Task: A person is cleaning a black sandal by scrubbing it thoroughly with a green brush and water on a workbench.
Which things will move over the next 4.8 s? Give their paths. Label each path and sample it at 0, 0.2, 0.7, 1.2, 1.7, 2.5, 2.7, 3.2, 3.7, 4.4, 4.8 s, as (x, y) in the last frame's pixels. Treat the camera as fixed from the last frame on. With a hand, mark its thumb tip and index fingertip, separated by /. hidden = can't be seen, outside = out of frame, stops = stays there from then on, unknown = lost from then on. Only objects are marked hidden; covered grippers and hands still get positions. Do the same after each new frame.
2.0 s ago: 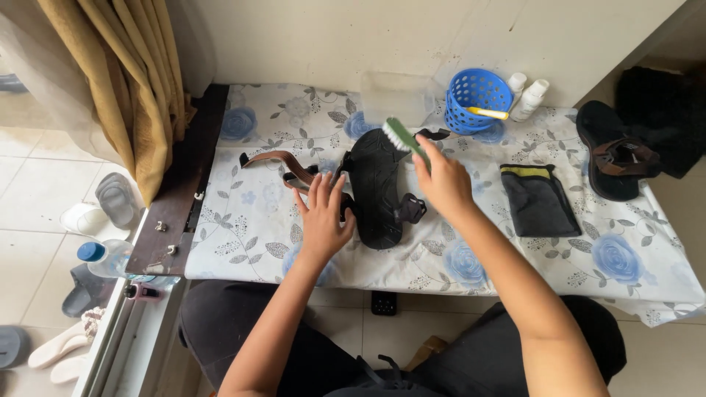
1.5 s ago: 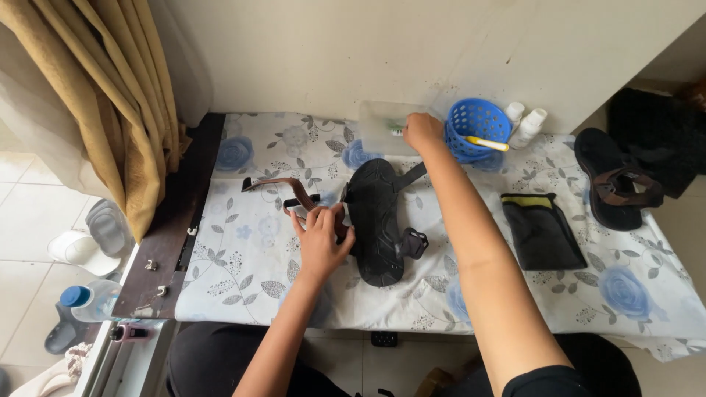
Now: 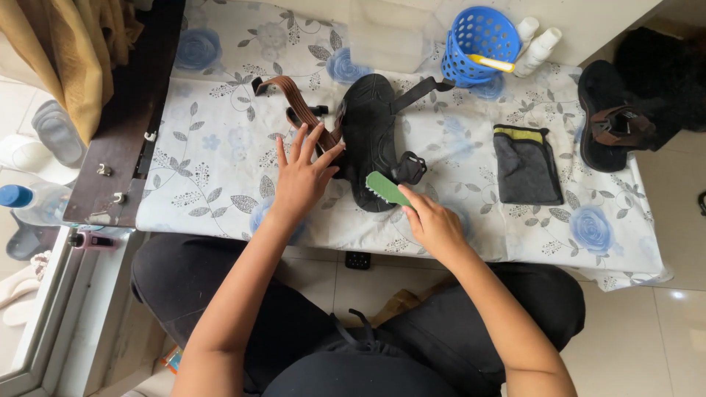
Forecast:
green scrub brush: (392, 193) (390, 189) (375, 202) (397, 195) (383, 206) (396, 201) (381, 201) (396, 200) (383, 195) (381, 187) (372, 193)
left hand: (336, 167)/(342, 146) (331, 172)/(340, 150) (330, 165)/(317, 134) (332, 165)/(322, 143) (332, 165)/(329, 154) stops
right hand: (405, 209)/(398, 187) (403, 208)/(393, 183) (383, 219)/(378, 208) (404, 212)/(401, 204) (391, 223)/(386, 218) (407, 215)/(405, 213) (391, 217)/(387, 218) (408, 214)/(409, 211) (393, 211)/(391, 210) (387, 204)/(385, 198) (379, 210)/(375, 205)

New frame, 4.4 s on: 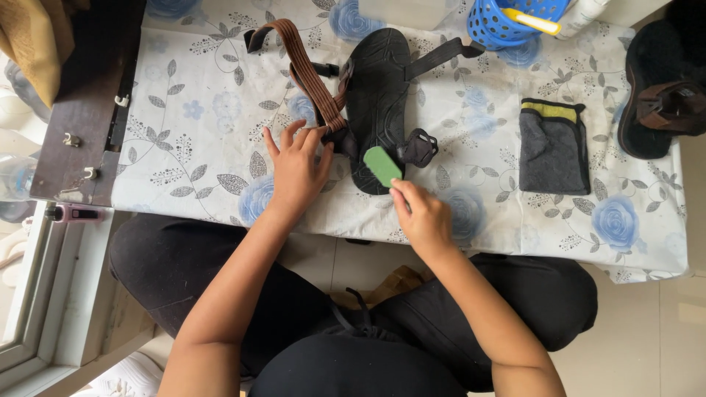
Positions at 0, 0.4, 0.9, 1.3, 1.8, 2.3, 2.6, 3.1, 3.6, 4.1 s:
green scrub brush: (387, 172) (375, 179) (385, 184) (391, 184) (395, 172) (389, 179) (403, 178) (382, 193) (400, 185) (415, 171)
right hand: (392, 192)/(391, 186) (383, 199)/(379, 193) (390, 205)/(390, 198) (395, 203)/(394, 196) (399, 196)/(399, 189) (396, 202)/(395, 198) (408, 199)/(407, 195) (389, 212)/(389, 210) (407, 204)/(407, 201) (421, 190)/(421, 188)

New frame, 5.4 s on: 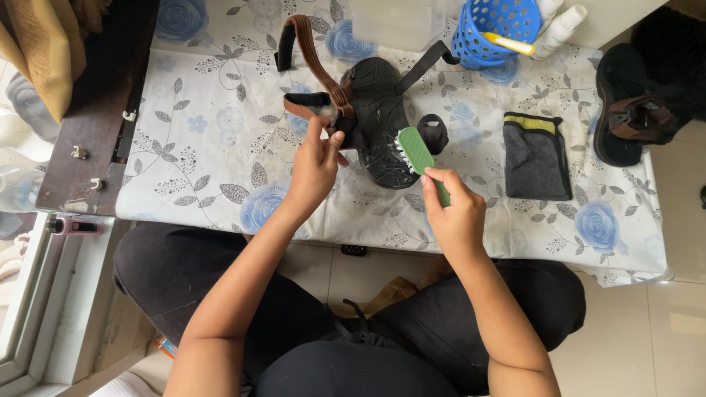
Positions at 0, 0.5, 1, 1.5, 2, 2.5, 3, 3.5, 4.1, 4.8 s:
green scrub brush: (420, 158) (419, 158) (419, 159) (404, 167) (388, 166) (372, 189) (399, 176) (370, 189) (397, 178) (403, 190)
left hand: (340, 133)/(337, 126) (341, 135)/(339, 128) (340, 135)/(339, 129) (342, 140)/(340, 131) (334, 149)/(320, 143) (335, 150)/(322, 146) (336, 152)/(324, 147) (325, 146)/(317, 140) (336, 150)/(324, 150) (331, 147)/(321, 145)
right hand: (427, 178)/(428, 175) (426, 178)/(427, 175) (426, 180)/(426, 177) (410, 185)/(411, 180) (394, 184)/(391, 171) (378, 211)/(371, 199) (405, 195)/(399, 182) (377, 206)/(368, 198) (406, 194)/(401, 186) (414, 205)/(409, 196)

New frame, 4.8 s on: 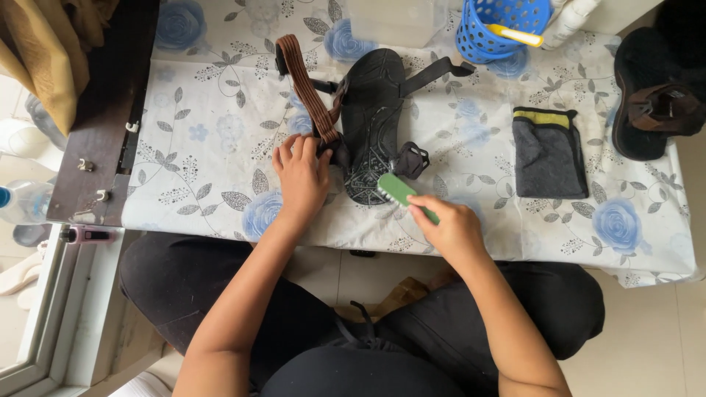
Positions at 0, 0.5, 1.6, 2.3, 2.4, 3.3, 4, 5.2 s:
green scrub brush: (404, 195) (384, 187) (373, 199) (367, 187) (365, 186) (389, 186) (402, 190) (397, 209)
right hand: (416, 211)/(410, 202) (393, 204)/(388, 196) (383, 217)/(378, 210) (379, 202)/(373, 194) (373, 202)/(367, 195) (399, 201)/(393, 194) (412, 207)/(407, 197) (411, 225)/(403, 217)

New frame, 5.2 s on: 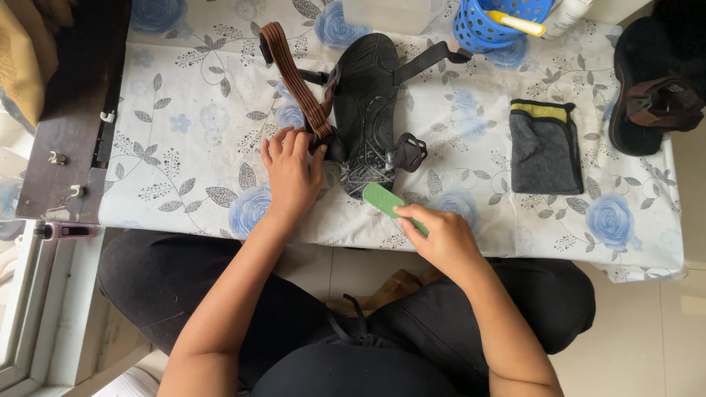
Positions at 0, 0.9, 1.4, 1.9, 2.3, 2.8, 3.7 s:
green scrub brush: (390, 206) (397, 181) (364, 205) (394, 185) (397, 178) (366, 203) (380, 191)
right hand: (405, 223)/(396, 215) (406, 201)/(399, 190) (374, 223)/(365, 216) (406, 204)/(399, 196) (404, 195)/(403, 188) (375, 218)/(374, 215) (388, 208)/(391, 203)

